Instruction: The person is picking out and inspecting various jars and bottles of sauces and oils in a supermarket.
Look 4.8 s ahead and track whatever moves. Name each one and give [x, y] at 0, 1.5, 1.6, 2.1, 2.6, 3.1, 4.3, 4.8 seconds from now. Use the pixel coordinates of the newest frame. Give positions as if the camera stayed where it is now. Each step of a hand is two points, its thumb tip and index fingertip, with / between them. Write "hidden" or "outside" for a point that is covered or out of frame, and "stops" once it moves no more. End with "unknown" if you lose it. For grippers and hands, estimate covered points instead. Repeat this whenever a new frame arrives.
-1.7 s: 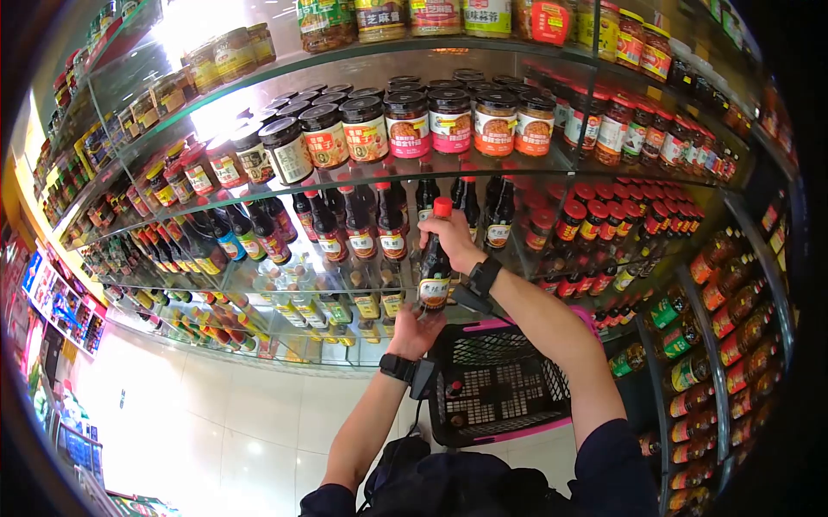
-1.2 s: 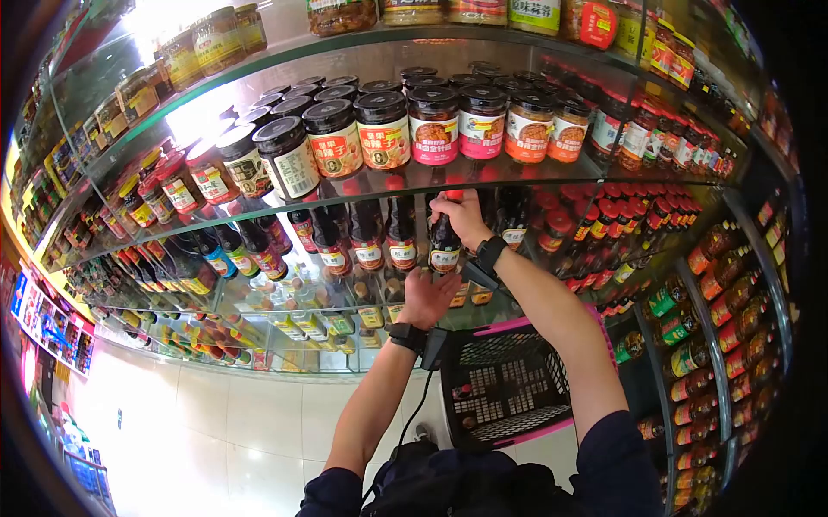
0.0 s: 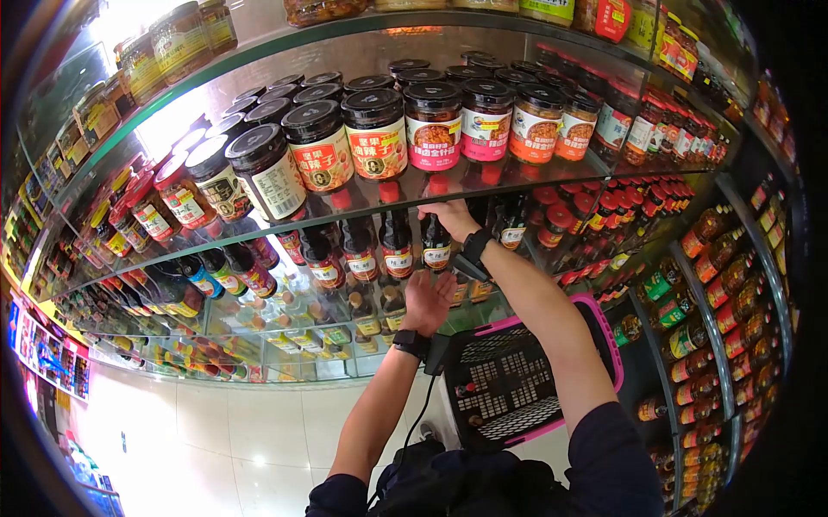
dark vinegar bottle with red label: [467, 388] [467, 388] [467, 388] [467, 388] [475, 374] [516, 354] [497, 411] [449, 426]
left hand: [416, 267]/[430, 265] [461, 358]/[476, 350] [455, 377]/[470, 371] [459, 393]/[469, 394] [455, 372]/[464, 372] [474, 366]/[486, 366] [475, 416]/[496, 410] [411, 437]/[435, 431]
right hand: [421, 204]/[424, 204] [534, 345]/[542, 319] [529, 360]/[533, 346] [481, 373]/[483, 367] [486, 361]/[490, 362] [561, 328]/[561, 335] [550, 383]/[548, 390] [499, 400]/[496, 406]

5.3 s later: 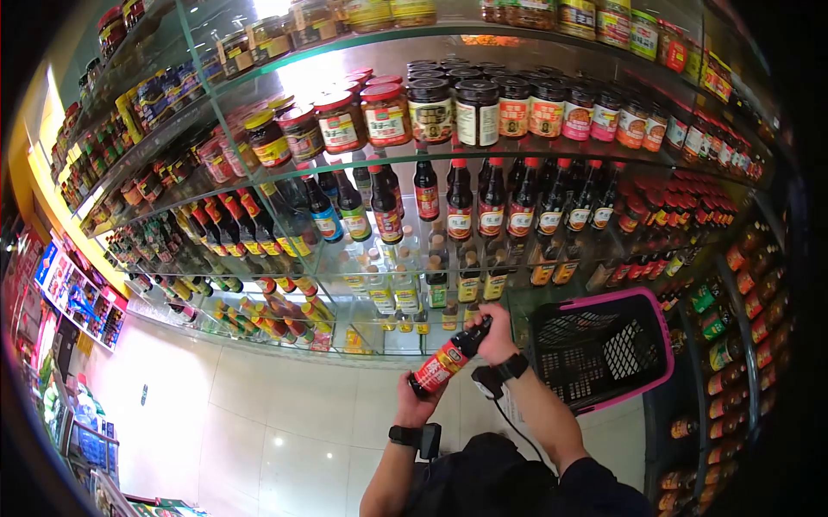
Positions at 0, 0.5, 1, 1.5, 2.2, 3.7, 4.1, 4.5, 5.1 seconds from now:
dark vinegar bottle with red label: [448, 359] [423, 264] [420, 225] [414, 203] stops
left hand: [411, 368]/[431, 361] [398, 290]/[415, 281] [401, 240]/[420, 235] [396, 221]/[412, 219] [393, 216]/[409, 215] [400, 272]/[418, 271] [448, 324]/[462, 328] [513, 332]/[521, 333] [531, 339]/[534, 339]
right hand: [484, 304]/[487, 312] [411, 197]/[415, 202] [398, 164]/[405, 168] [390, 153]/[397, 158] [386, 153]/[393, 152] [450, 206]/[451, 181] [574, 327]/[579, 318] [586, 347]/[585, 348] [553, 378]/[551, 379]

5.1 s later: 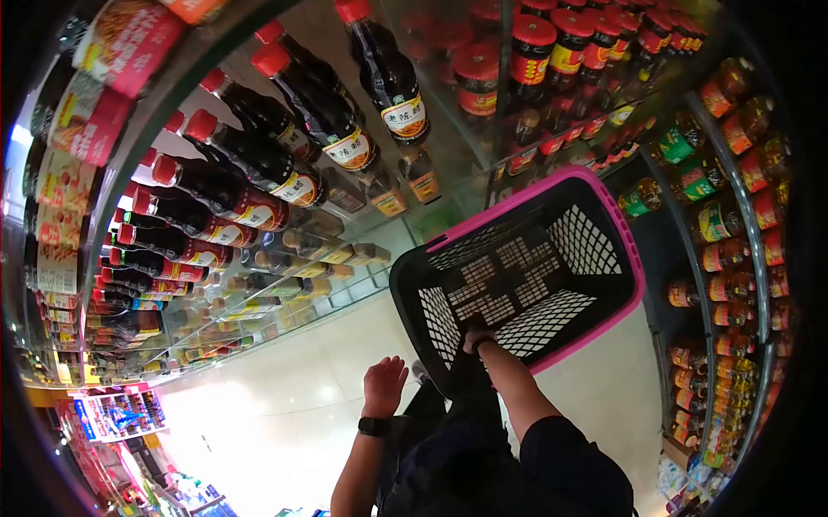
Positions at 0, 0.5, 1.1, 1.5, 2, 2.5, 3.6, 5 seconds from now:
slim oil bottle with yellow and red label: hidden hidden [482, 306] [448, 355] [417, 378] [380, 409] [249, 443] [156, 424]
left hand: [379, 363]/[388, 357] [371, 370]/[377, 366] [396, 356]/[401, 352] [387, 351]/[406, 346] [368, 376]/[382, 373] [335, 410]/[345, 401] [237, 453]/[239, 448] [158, 435]/[158, 432]
right hand: [470, 345]/[472, 340] [469, 334]/[475, 331] [498, 297]/[505, 303] [526, 345]/[529, 353] [470, 348]/[459, 351] [417, 374]/[418, 387] [240, 420]/[243, 426] [141, 404]/[143, 407]

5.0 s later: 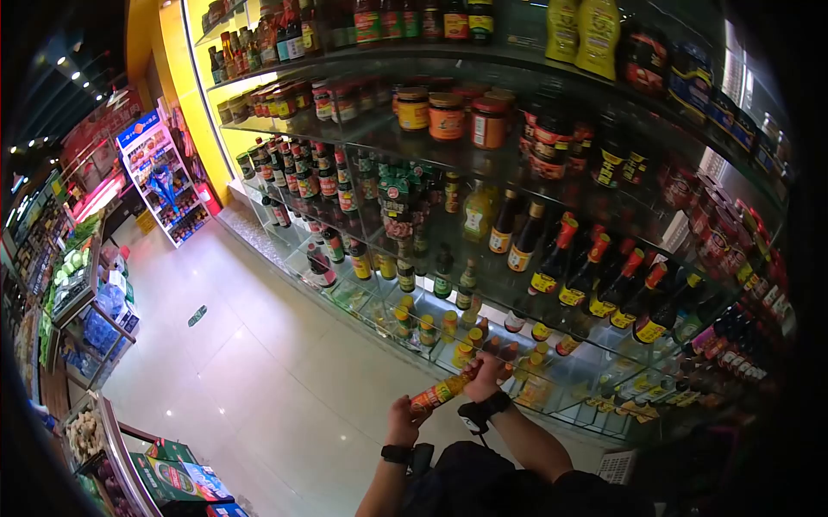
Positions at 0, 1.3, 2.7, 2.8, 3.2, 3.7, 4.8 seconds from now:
slim oil bottle with yellow and red label: [442, 390] [427, 214] [425, 199] [424, 199] [425, 191] stops
left hand: [427, 408]/[420, 400] [399, 212]/[408, 212] [401, 197]/[410, 200] [401, 197]/[409, 199] [397, 200]/[405, 204] [373, 234]/[378, 239] [392, 256]/[388, 239]
right hand: [479, 350]/[480, 357] [430, 141]/[432, 148] [404, 150]/[416, 139] [402, 153]/[419, 136] [404, 169]/[425, 148] [434, 252]/[433, 250] [419, 299]/[419, 296]

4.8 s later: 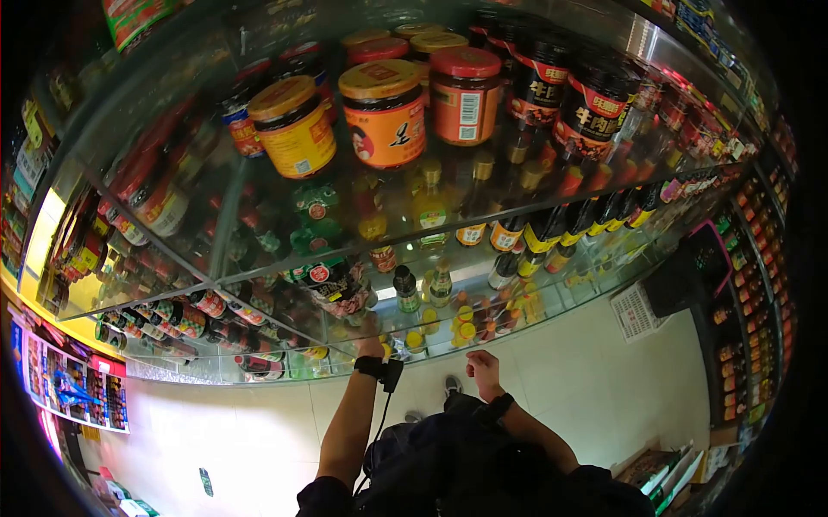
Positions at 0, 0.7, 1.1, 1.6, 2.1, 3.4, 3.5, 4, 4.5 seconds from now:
dark bottle with gold cap and yellow-green label: [369, 323] [379, 308] [378, 318] [403, 335] [421, 404] [680, 388] [690, 377] [729, 318] [743, 268]
dark bottle with gold cap and cream label: [439, 283] [451, 272] [451, 268] [466, 286] [500, 373] [691, 416] [696, 412] [729, 366] [752, 307]
left hand: [376, 320]/[356, 307] [370, 289]/[352, 286] [376, 303]/[365, 297] [384, 324]/[378, 323] [412, 388]/[405, 385] [678, 377]/[677, 375] [689, 367]/[688, 365] [732, 311]/[731, 309] [743, 261]/[742, 260]
right hand: [471, 355]/[468, 353] [445, 278]/[458, 257] [437, 266]/[444, 260] [467, 256]/[472, 261] [518, 334]/[520, 331] [706, 411]/[704, 414] [710, 410]/[708, 412] [741, 374]/[737, 373] [761, 310]/[760, 311]

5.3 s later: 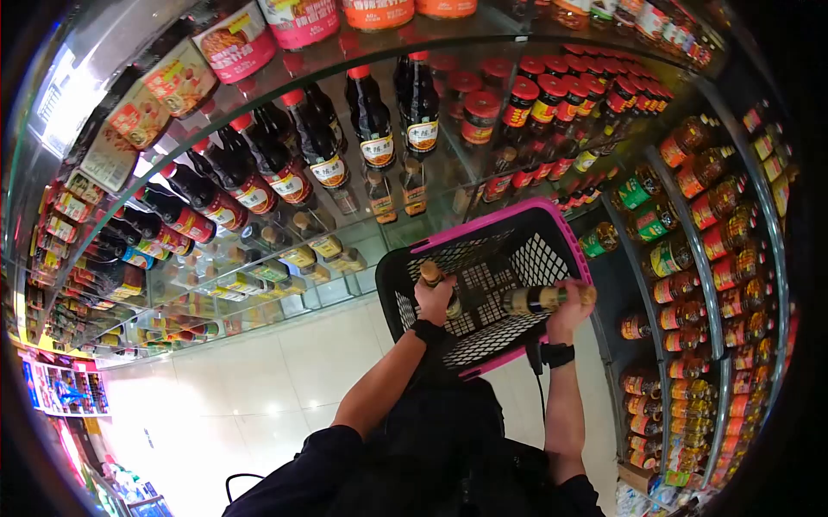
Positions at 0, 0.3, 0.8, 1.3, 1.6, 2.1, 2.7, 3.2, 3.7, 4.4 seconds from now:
dark bottle with gold cap and yellow-green label: [442, 291] [436, 285] [439, 294] [443, 295] [443, 300] [449, 302] [447, 301] [437, 314] stops
dark bottle with gold cap and cream label: [540, 300] [500, 271] [485, 269] [483, 275] [483, 275] [477, 275] [477, 286] [463, 296] hidden hidden
left hand: [452, 273]/[442, 272] [450, 271]/[440, 268] [449, 279]/[437, 283] [453, 287]/[442, 286] [455, 295]/[443, 291] [460, 298]/[448, 295] [451, 306]/[444, 301] [436, 316]/[434, 316] [438, 323]/[434, 326] [451, 326]/[440, 322]
right hand: [569, 278]/[573, 279] [501, 250]/[504, 255] [481, 263]/[485, 263] [476, 272]/[481, 267] [478, 273]/[482, 270] [476, 286]/[477, 280] [473, 294]/[471, 290] [458, 307]/[456, 306] [455, 316]/[451, 313] [449, 316]/[449, 316]

